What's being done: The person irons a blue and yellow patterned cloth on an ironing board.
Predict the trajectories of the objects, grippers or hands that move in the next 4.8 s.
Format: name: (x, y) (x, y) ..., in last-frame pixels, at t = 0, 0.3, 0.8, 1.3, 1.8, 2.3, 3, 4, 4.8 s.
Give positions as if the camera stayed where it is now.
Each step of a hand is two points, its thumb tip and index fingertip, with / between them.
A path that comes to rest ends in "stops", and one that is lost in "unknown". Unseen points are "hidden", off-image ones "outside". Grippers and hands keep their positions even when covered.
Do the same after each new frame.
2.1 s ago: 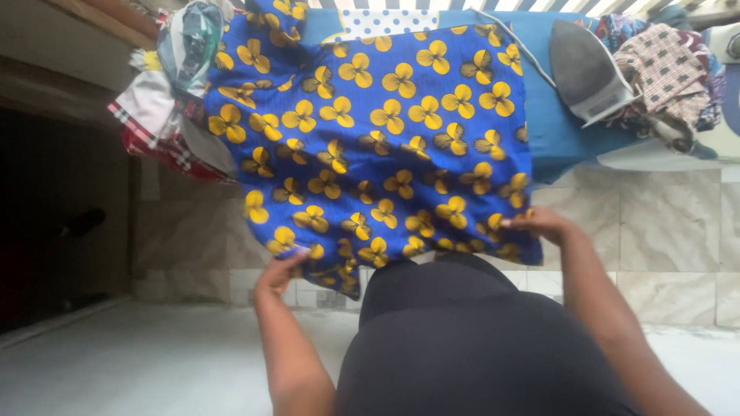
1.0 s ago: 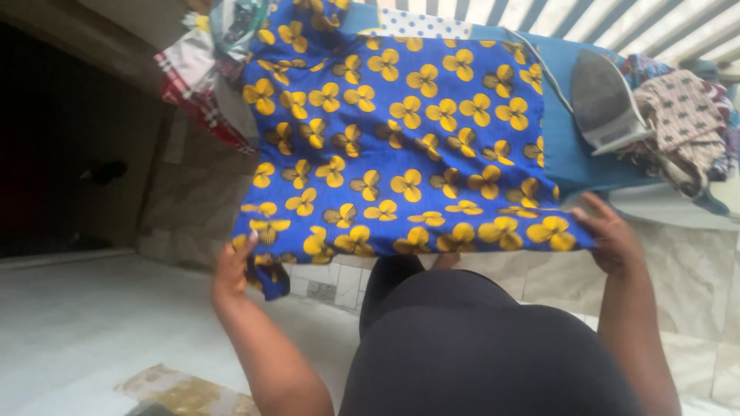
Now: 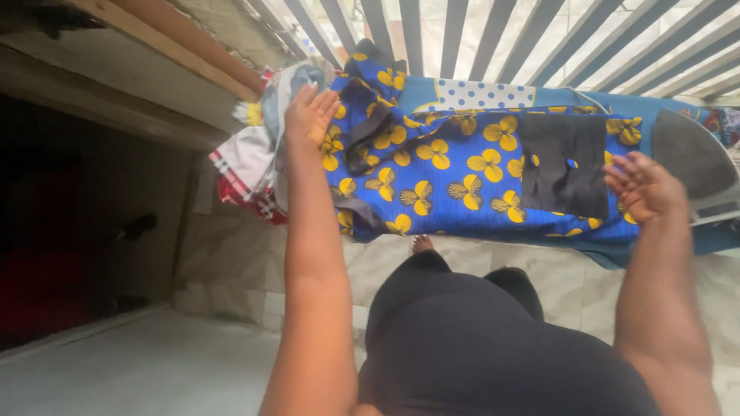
blue shirt with yellow flowers: (468, 171) (465, 163) (445, 156) (459, 152) (455, 158) (452, 155) (448, 160) (483, 161) (501, 134)
left hand: (312, 89)/(311, 84) (312, 110)/(304, 98) (333, 177)/(320, 169) (349, 161)/(337, 148) (410, 137)/(404, 98) (383, 99)/(381, 90) (420, 115)/(420, 93) (569, 232)/(567, 227) (356, 193)/(364, 181)
right hand: (644, 155)/(633, 152) (616, 178)/(617, 172) (600, 188)/(622, 182) (608, 177)/(628, 172) (605, 165)/(628, 159) (602, 160)/(625, 154) (584, 136)/(615, 139) (642, 111)/(632, 105) (711, 19)/(688, 20)

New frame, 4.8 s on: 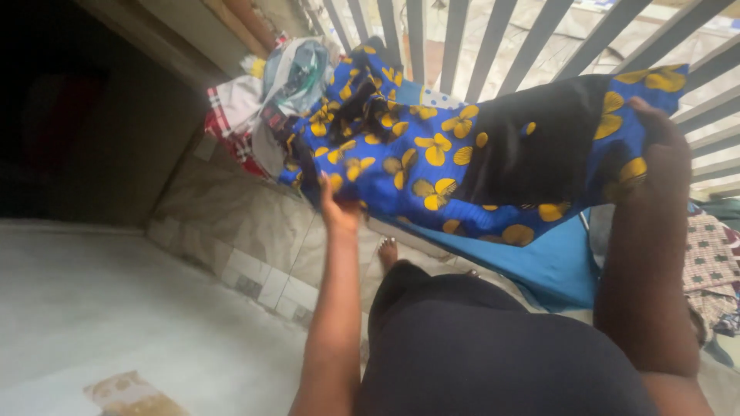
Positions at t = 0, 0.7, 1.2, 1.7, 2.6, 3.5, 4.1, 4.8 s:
blue shirt with yellow flowers: (462, 156) (475, 95) (442, 15) (417, 165) (416, 156) (406, 146) (404, 148) (408, 153)
white clothes iron: (602, 231) (602, 231) (602, 231) (602, 231) (602, 231) (602, 231) (623, 235) (628, 228)
left hand: (327, 174)/(340, 166) (302, 44)/(315, 54) outside (325, 164)/(329, 169) (374, 179)/(375, 178) (379, 188)/(378, 187) stops

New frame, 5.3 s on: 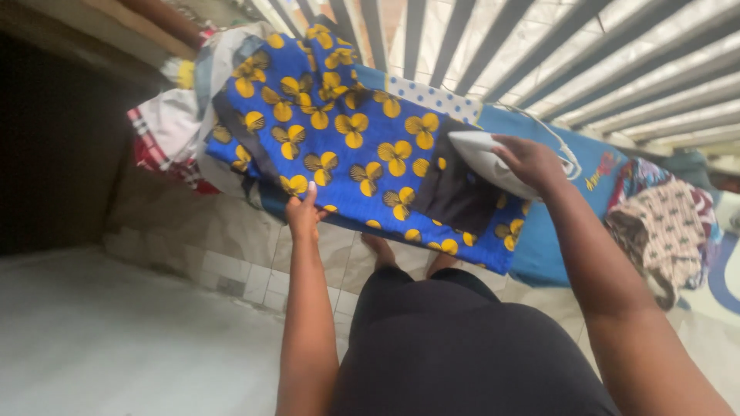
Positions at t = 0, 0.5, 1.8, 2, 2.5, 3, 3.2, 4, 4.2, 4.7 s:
white clothes iron: (497, 163) (428, 125) (551, 192) (475, 227) (499, 236) (427, 210) (421, 214) (440, 245) (406, 238) (332, 206)
left hand: (312, 184)/(312, 185) (306, 181)/(310, 179) (305, 183)/(304, 181) (301, 184)/(301, 181) (302, 183)/(303, 184) (306, 181)/(310, 187) (307, 181)/(309, 181) (277, 169)/(282, 174) (262, 161)/(265, 167) (262, 161)/(263, 166)
right hand: (496, 148)/(498, 135) (421, 110)/(419, 100) (544, 172)/(551, 156) (484, 214)/(481, 192) (494, 224)/(490, 206) (422, 200)/(416, 183) (418, 211)/(411, 193) (440, 251)/(426, 232) (403, 240)/(392, 220) (327, 208)/(318, 189)

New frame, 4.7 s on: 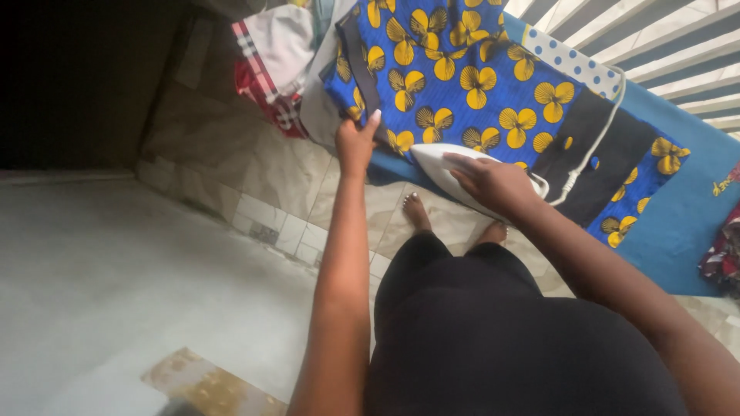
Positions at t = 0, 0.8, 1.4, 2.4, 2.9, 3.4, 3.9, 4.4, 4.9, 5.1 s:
white clothes iron: (468, 177) (487, 156) (496, 128) (519, 129) (449, 128) (424, 129) (460, 178) (415, 147) (482, 180) (529, 194)
left hand: (378, 111)/(373, 117) (377, 116)/(371, 125) (378, 115)/(374, 118) (376, 115)/(374, 114) (377, 115)/(373, 122) (375, 116)/(374, 120) (373, 117)/(366, 120) (359, 125)/(338, 117) (456, 150)/(446, 115) (460, 155)/(447, 115)
right hand: (455, 178)/(448, 154) (486, 128)/(492, 110) (503, 94)/(512, 80) (544, 90)/(545, 91) (437, 100)/(441, 81) (413, 106)/(415, 86) (442, 182)/(435, 157) (396, 141)/(393, 117) (467, 162)/(476, 141) (511, 193)/(519, 171)

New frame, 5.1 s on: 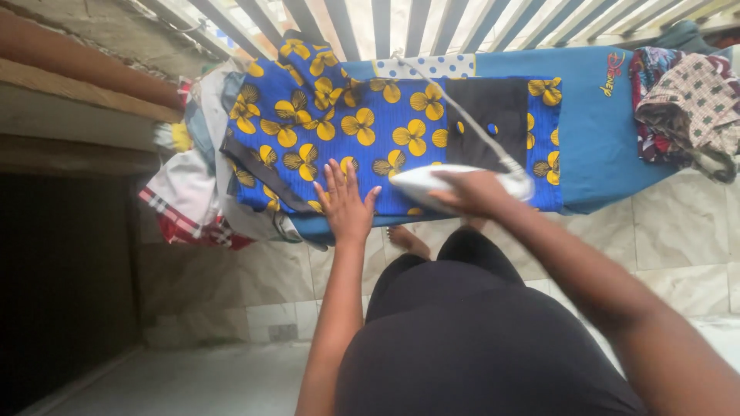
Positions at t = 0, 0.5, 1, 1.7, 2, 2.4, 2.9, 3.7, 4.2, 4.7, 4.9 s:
white clothes iron: (451, 188) (497, 169) (537, 163) (533, 113) (481, 103) (492, 100) (554, 113) (604, 117) stops
left hand: (378, 187)/(347, 162) (397, 172)/(364, 153) (457, 172)/(428, 143) (456, 173)/(428, 143) (455, 176)/(426, 146) (455, 177)/(427, 146) (459, 175)/(430, 146) (408, 226)/(393, 220) (365, 214)/(349, 212) (328, 191)/(323, 189) (333, 190)/(329, 185)
right hand: (435, 196)/(432, 173) (484, 159)/(483, 144) (532, 155)/(527, 138) (534, 97)/(528, 80) (472, 94)/(461, 80) (478, 78)/(476, 63) (557, 80)/(559, 65) (619, 89)/(632, 70) (542, 148)/(561, 135) (514, 145)/(524, 146) (538, 140)/(547, 141)

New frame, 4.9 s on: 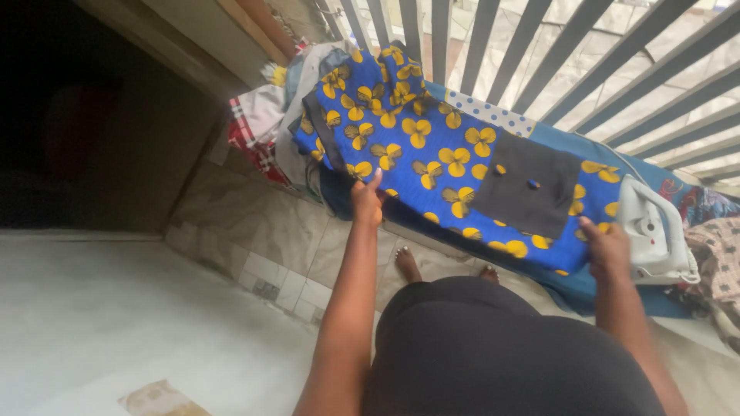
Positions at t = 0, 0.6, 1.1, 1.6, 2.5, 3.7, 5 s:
blue shirt with yellow flowers: (445, 162) (477, 199) (469, 187) (456, 177) (451, 180) (476, 204) (491, 213)
left hand: (379, 171)/(378, 166) (407, 217)/(408, 214) (346, 169)/(340, 162) (348, 120)/(341, 115) (344, 146)/(339, 120) (357, 110)/(377, 121) (374, 128)/(378, 130)
right hand: (581, 219)/(589, 225) (613, 258)/(634, 262) (551, 186)/(565, 171) (461, 107)/(469, 100) (403, 43)/(422, 24) (390, 211)/(391, 203) (450, 154)/(451, 167)

